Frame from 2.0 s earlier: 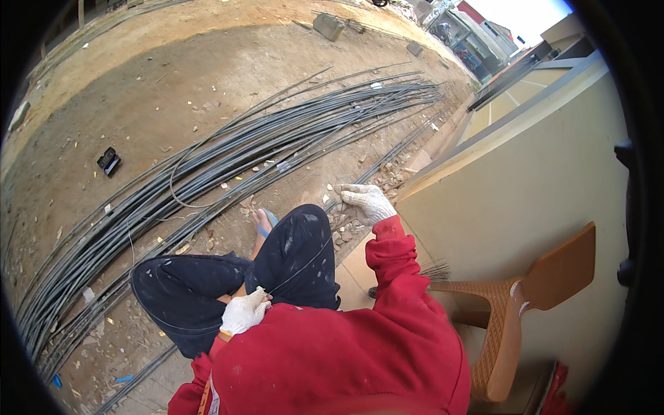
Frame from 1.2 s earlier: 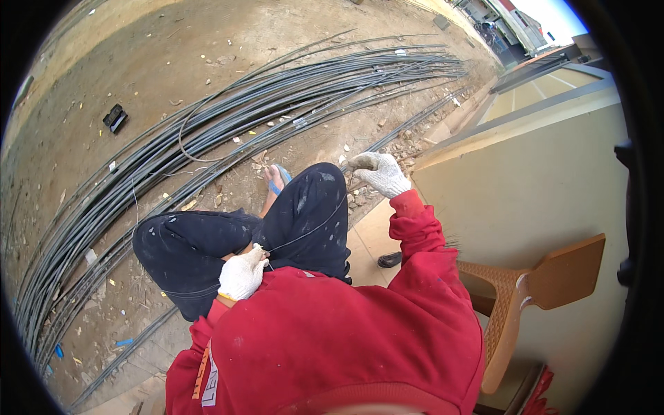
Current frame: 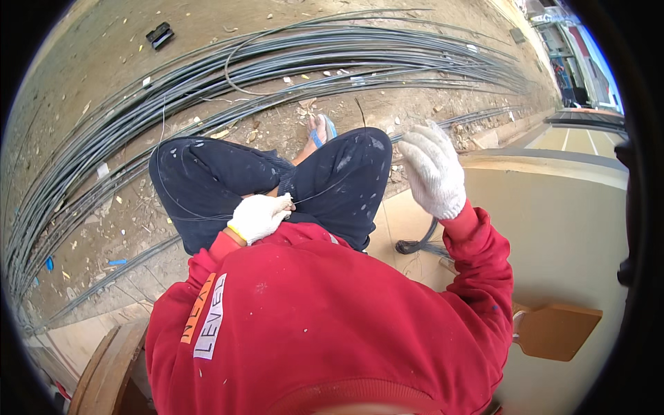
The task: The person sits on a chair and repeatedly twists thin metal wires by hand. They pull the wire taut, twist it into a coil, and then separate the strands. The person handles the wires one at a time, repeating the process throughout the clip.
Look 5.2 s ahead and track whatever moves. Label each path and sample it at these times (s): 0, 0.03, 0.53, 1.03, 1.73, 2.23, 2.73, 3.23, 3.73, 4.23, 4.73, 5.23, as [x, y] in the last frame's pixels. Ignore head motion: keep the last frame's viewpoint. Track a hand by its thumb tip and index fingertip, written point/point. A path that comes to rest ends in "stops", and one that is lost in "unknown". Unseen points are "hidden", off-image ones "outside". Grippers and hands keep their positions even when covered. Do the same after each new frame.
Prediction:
thin metal wire strand: [303, 200] [302, 202] [226, 222] [220, 221] [212, 213] [206, 123] [244, 106] [241, 114] [232, 119] [230, 114] [232, 120] [237, 119]
left hand: [288, 212]/[289, 208] [290, 213]/[290, 210] [175, 188]/[163, 168] [173, 169]/[157, 171] [139, 167]/[144, 173] [169, 215]/[133, 124] [174, 148]/[147, 94] [163, 149]/[171, 116] [167, 133]/[172, 135] [148, 131]/[139, 101] [144, 146]/[141, 94] [128, 129]/[147, 120]
right hand: [417, 164]/[414, 148] [382, 182]/[374, 164] [322, 203]/[299, 197] [318, 206]/[299, 201] [322, 192]/[302, 185] [362, 113]/[352, 100] [378, 98]/[373, 83] [368, 108]/[351, 90] [357, 120]/[335, 103] [362, 122]/[340, 104] [367, 126]/[344, 108] [391, 114]/[382, 89]

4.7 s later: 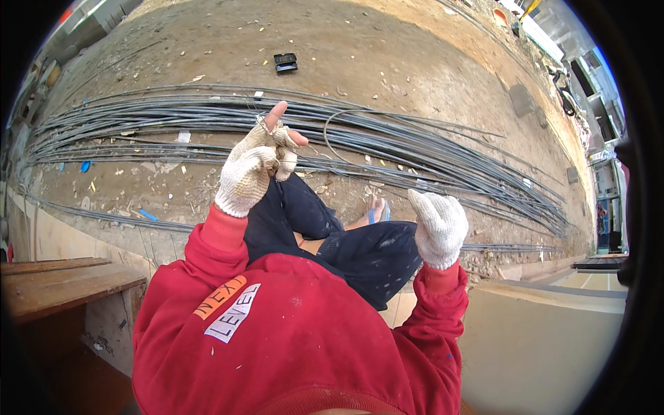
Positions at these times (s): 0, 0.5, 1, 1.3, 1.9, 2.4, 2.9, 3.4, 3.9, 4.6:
thin metal wire strand: [337, 164] [340, 165] [304, 200] [290, 164] [277, 177] [317, 140] [315, 139] [304, 146] [330, 227] [280, 203]
left hand: [269, 141]/[282, 104] [256, 120]/[272, 125] [219, 97]/[228, 93] [208, 81]/[216, 77] [201, 66]/[210, 66] [204, 68]/[210, 67] [185, 69]/[191, 67] [193, 68]/[204, 71] [229, 149]/[226, 152] [227, 194]/[232, 195]
right hand: [421, 215]/[413, 193] [441, 212]/[443, 189] [383, 305]/[368, 290] [362, 221]/[356, 217] [375, 279]/[359, 274] [447, 198]/[431, 189] [457, 191]/[444, 183] [428, 200]/[423, 191] [454, 281]/[455, 273] [351, 233]/[339, 219]

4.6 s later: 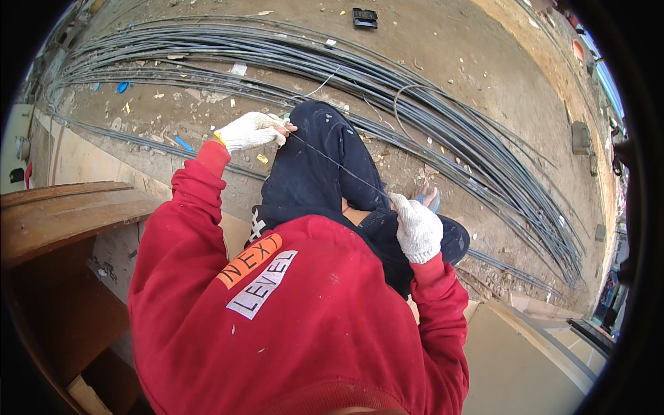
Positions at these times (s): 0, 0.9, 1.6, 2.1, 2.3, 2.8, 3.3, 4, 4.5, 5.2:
thin metal wire strand: [337, 164] [362, 155] [345, 145] [355, 148] [357, 150] [359, 157] [346, 150] [368, 140] [376, 143] [385, 188]
left hand: [280, 140]/[284, 141] [319, 159]/[315, 127] [280, 154]/[270, 136] [279, 127]/[309, 120] [267, 118]/[305, 111] [275, 117]/[283, 108] [266, 105]/[277, 98] [246, 44]/[278, 37] [278, 53]/[298, 41] [289, 72]/[297, 62]
right hand: [402, 216]/[395, 198] [412, 228]/[413, 215] [415, 215]/[418, 200] [401, 226]/[406, 212] [403, 228]/[410, 215] [399, 227]/[404, 214] [388, 229]/[393, 215] [452, 239]/[456, 224] [421, 212]/[429, 200] [460, 260]/[459, 246]

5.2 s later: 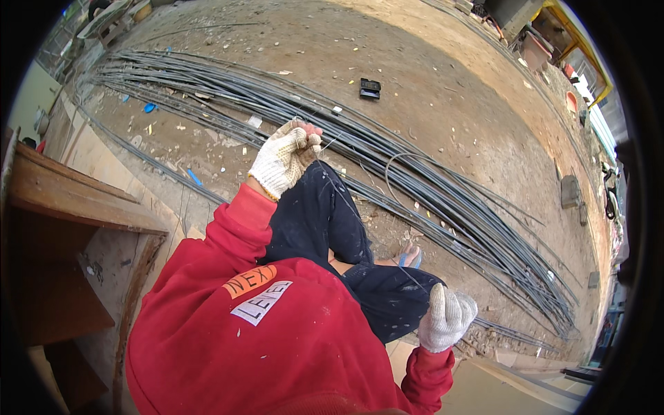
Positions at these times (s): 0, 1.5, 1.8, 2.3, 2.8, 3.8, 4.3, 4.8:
thin metal wire strand: [365, 233] [341, 229] [336, 244] [362, 210] [353, 189] [349, 145] [377, 184] [396, 194]
left hand: [298, 130]/[305, 122] [285, 166]/[287, 146] [281, 199]/[283, 191] [280, 142]/[278, 127] [257, 92]/[260, 73] [244, 31]/[252, 34] [259, 53]/[267, 54] [270, 53]/[278, 63]
right hand: [434, 304]/[432, 288] [412, 305]/[410, 292] [419, 306]/[416, 289] [443, 290]/[445, 268] [449, 277]/[455, 262] [452, 270]/[453, 250] [519, 288]/[515, 280] [530, 335]/[516, 326]

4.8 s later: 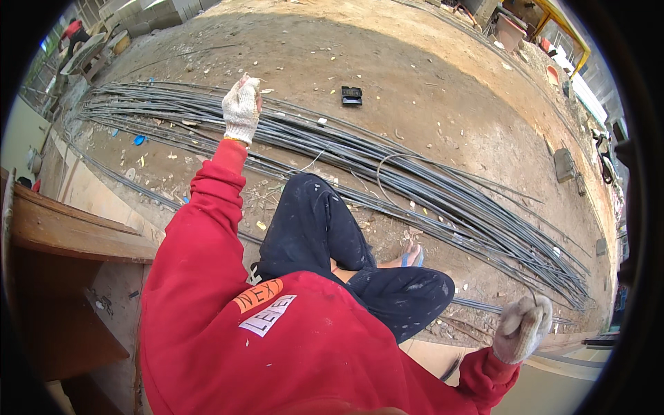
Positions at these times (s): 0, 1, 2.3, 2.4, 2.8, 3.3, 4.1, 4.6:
thin metal wire strand: [384, 197] [353, 229] [405, 207] [407, 207] [344, 237] [364, 230] [348, 231] [336, 235]
left hand: [248, 76]/[257, 84] [254, 113]/[249, 112] [308, 157]/[310, 156] [308, 159]/[314, 158] [298, 128]/[291, 122] [305, 128]/[301, 124] [246, 168]/[235, 166] [282, 157]/[286, 158]
right hand: [539, 315]/[523, 307] [475, 341]/[463, 350] [511, 277]/[509, 263] [524, 259]/[522, 247] [452, 347]/[444, 340] [458, 362]/[451, 351] [403, 328]/[401, 324] [411, 319]/[409, 308]

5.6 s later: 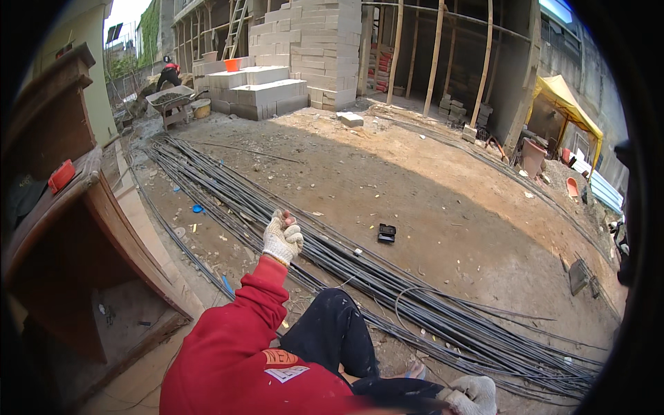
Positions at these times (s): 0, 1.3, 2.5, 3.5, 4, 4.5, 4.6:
thin metal wire strand: [353, 306] [336, 346] [321, 330] hidden hidden hidden hidden
left hand: [280, 210]/[290, 211] [237, 268]/[247, 282] [235, 246]/[240, 241] [150, 333]/[123, 333] [375, 335]/[387, 323] [390, 396]/[397, 395] [389, 400]/[397, 398]
right hand: [456, 384]/[451, 379] [429, 405]/[429, 396] [432, 412]/[419, 410] [288, 356]/[279, 341] outside outside outside

